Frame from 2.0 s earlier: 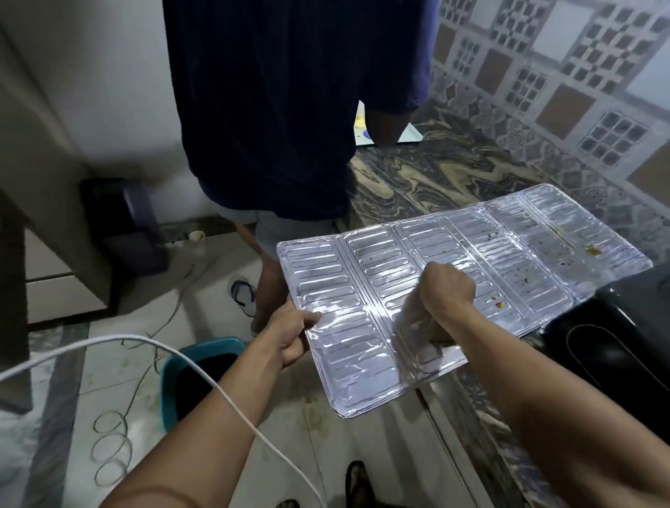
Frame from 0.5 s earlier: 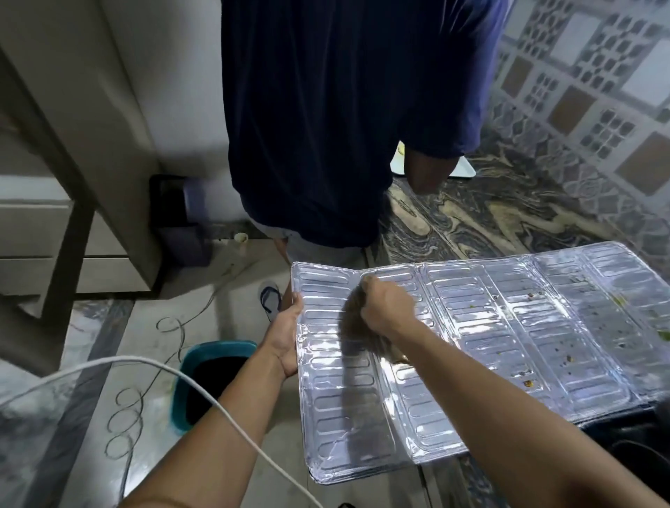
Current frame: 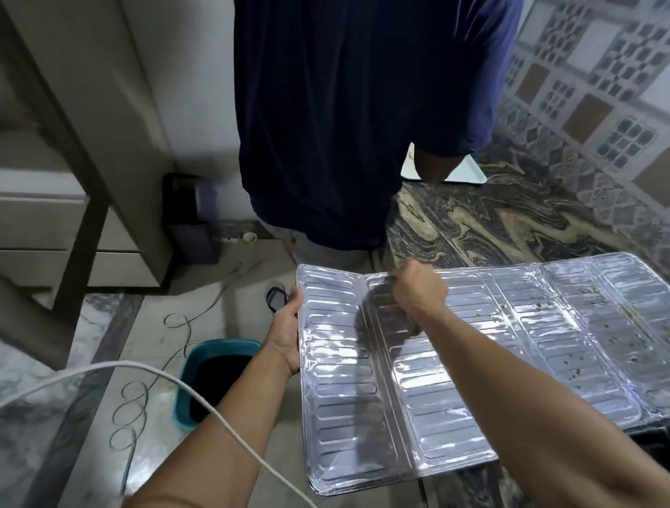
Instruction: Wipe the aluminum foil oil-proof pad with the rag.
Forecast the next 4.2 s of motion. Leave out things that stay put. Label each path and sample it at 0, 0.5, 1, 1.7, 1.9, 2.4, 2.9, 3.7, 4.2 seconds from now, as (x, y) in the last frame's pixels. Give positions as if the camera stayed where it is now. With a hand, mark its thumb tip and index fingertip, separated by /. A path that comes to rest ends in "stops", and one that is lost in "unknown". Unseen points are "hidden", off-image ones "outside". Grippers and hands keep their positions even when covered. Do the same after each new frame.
silver foil oil-proof pad: (492, 356) (480, 361) (490, 362) (492, 363) (488, 360) (489, 350) (485, 356) (471, 339) (474, 341)
brown rag: (403, 304) (347, 319) (359, 300) (362, 285) (343, 277) (311, 307) (384, 339) (470, 355) (537, 375)
left hand: (302, 285)/(338, 299) (295, 287)/(327, 299) (302, 295)/(333, 303) (296, 287)/(335, 301) (293, 286)/(331, 298) (278, 275)/(326, 295) (321, 294)/(342, 311) (401, 321)/(402, 293) (445, 374)/(443, 325)
right hand: (406, 272)/(405, 268) (353, 280)/(333, 272) (361, 318)/(363, 302) (366, 295)/(357, 279) (356, 287)/(346, 270) (332, 330)/(315, 308) (387, 352)/(377, 331) (467, 381)/(472, 358) (541, 398)/(537, 388)

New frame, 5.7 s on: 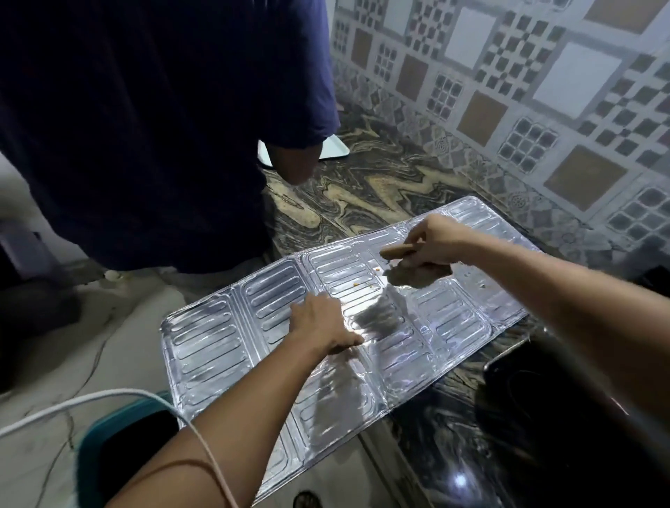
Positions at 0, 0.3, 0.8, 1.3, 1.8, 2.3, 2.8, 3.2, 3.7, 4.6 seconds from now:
silver foil oil-proof pad: (366, 319) (382, 321) (388, 307) (380, 310) (378, 311) (374, 312) (382, 314) (378, 316) (377, 311) (358, 330)
brown rag: (414, 268) (404, 293) (333, 267) (387, 249) (379, 264) (470, 283) (377, 306) (364, 282) (450, 267) (402, 284)
left hand: (363, 335)/(330, 310) (348, 332)/(309, 267) (345, 336)/(301, 266) (349, 336)/(301, 267) (349, 335)/(301, 267) (349, 336)/(303, 268) (343, 345)/(301, 278) (344, 338)/(314, 270) (343, 337)/(313, 268) (354, 331)/(336, 270)
right hand: (402, 265)/(410, 258) (366, 262)/(390, 267) (336, 294)/(320, 273) (384, 267)/(375, 262) (377, 301)/(364, 268) (448, 293)/(456, 284) (421, 285)/(412, 271) (367, 298)/(372, 272) (430, 271)/(447, 261) (377, 308)/(387, 281)

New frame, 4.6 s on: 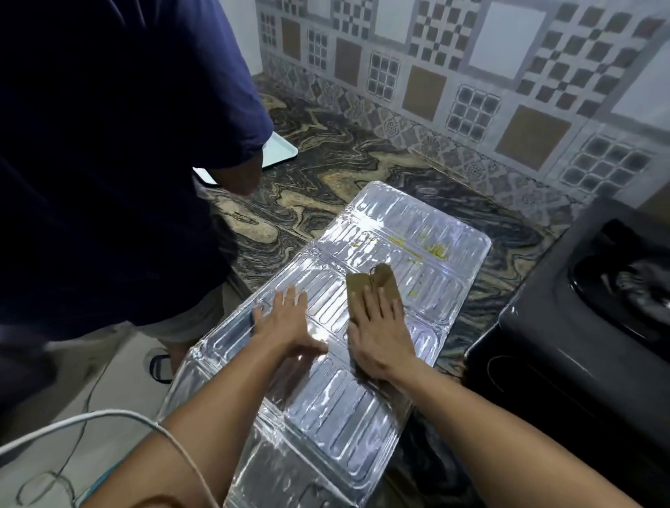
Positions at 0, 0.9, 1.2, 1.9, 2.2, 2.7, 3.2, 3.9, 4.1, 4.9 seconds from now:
silver foil oil-proof pad: (335, 346) (316, 351) (319, 354) (316, 352) (319, 348) stops
brown rag: (372, 288) (447, 300) (381, 288) (400, 264) (361, 268) (352, 239) (370, 226) (339, 255) (332, 243) (422, 250)
left hand: (330, 348)/(302, 286) (338, 343)/(311, 274) (338, 341)/(311, 272) (339, 336)/(294, 267) stops
right hand: (350, 319)/(356, 288) (423, 295)/(449, 284) (361, 294)/(369, 269) (388, 271)/(390, 257) (351, 294)/(333, 270) (334, 250)/(327, 233) (383, 210)/(375, 216) (317, 269)/(324, 244) (309, 251)/(316, 229) (403, 241)/(416, 233)

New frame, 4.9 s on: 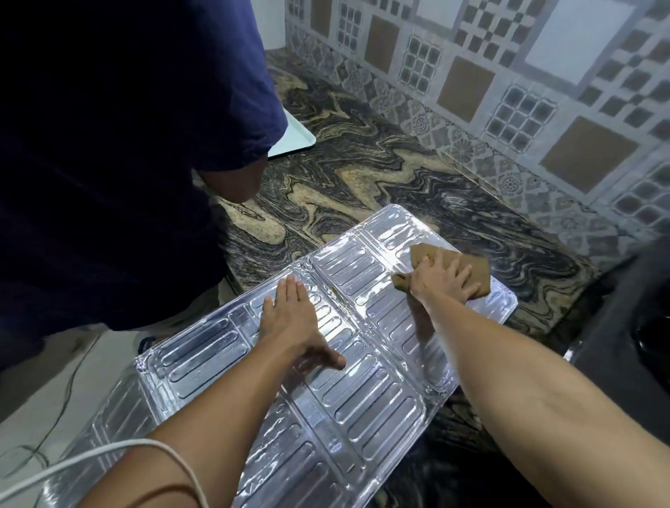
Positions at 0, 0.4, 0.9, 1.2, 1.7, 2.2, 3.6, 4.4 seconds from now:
silver foil oil-proof pad: (319, 372) (315, 377) (311, 381) (305, 384) (311, 381) (308, 378) (308, 380) (310, 388)
brown rag: (445, 270) (337, 273) (377, 315) (438, 373) (448, 340) (416, 380) (381, 343) (495, 497)
left hand: (346, 363)/(297, 277) (345, 365)/(300, 283) (343, 363)/(294, 276) (345, 366)/(294, 278) (347, 368)/(297, 278) (346, 366)/(296, 277) (313, 359)/(290, 291) (248, 310)/(236, 305)
right hand: (424, 258)/(439, 250) (327, 279)/(319, 276) (381, 352)/(355, 316) (430, 399)/(417, 378) (425, 331)/(426, 310) (380, 422)/(373, 379) (380, 368)/(373, 327) (426, 480)/(414, 444)

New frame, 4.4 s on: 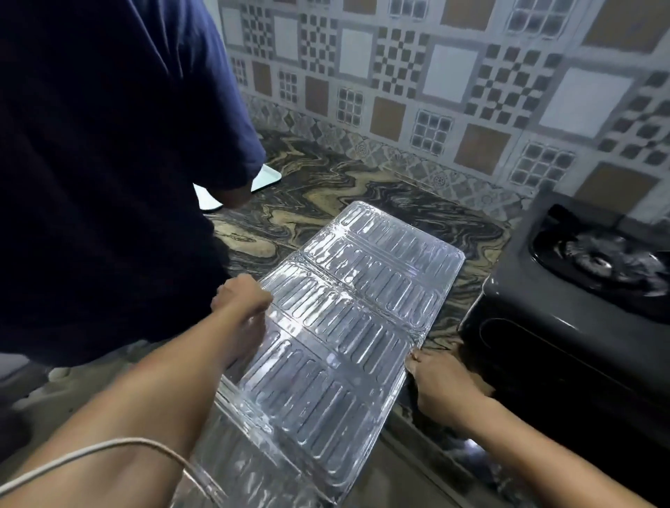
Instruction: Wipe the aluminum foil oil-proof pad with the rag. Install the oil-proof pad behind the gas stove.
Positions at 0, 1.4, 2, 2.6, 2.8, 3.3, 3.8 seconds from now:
silver foil oil-proof pad: (325, 351) (439, 112) outside outside outside outside outside
left hand: (264, 300)/(253, 300) (238, 112)/(239, 102) (511, 51)/(489, 56) (582, 78)/(562, 77) (592, 107)/(581, 109) (586, 142)/(595, 145) (573, 154)/(578, 158)
right hand: (425, 384)/(412, 369) outside outside outside outside outside outside

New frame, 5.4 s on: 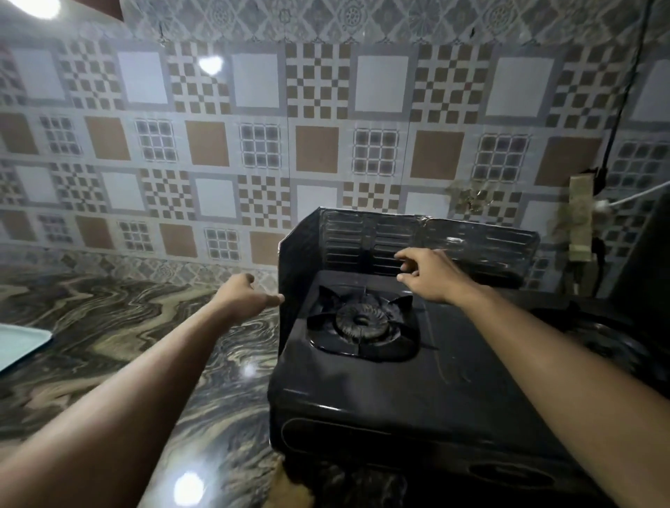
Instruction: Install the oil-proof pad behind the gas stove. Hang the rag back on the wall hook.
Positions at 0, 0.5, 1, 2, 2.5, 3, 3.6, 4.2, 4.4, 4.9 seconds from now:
brown rag: (288, 490) (288, 490) outside (231, 468) (239, 424) (241, 452) (272, 390) (387, 311) (421, 288) (469, 264)
left hand: (287, 299)/(253, 282) (247, 476)/(254, 473) outside (227, 422)/(221, 428) (200, 403)/(200, 406) (215, 407)/(215, 399) (206, 354)/(203, 358) (354, 280)/(355, 268) (393, 236)/(404, 230) (466, 213)/(474, 210)
right hand: (397, 276)/(395, 257) (335, 474)/(340, 476) outside/(300, 507) (247, 453)/(249, 423) (233, 455)/(207, 439) (215, 440)/(213, 410) (288, 373)/(304, 380) (448, 254)/(431, 248) (498, 234)/(480, 229) (552, 214)/(532, 213)

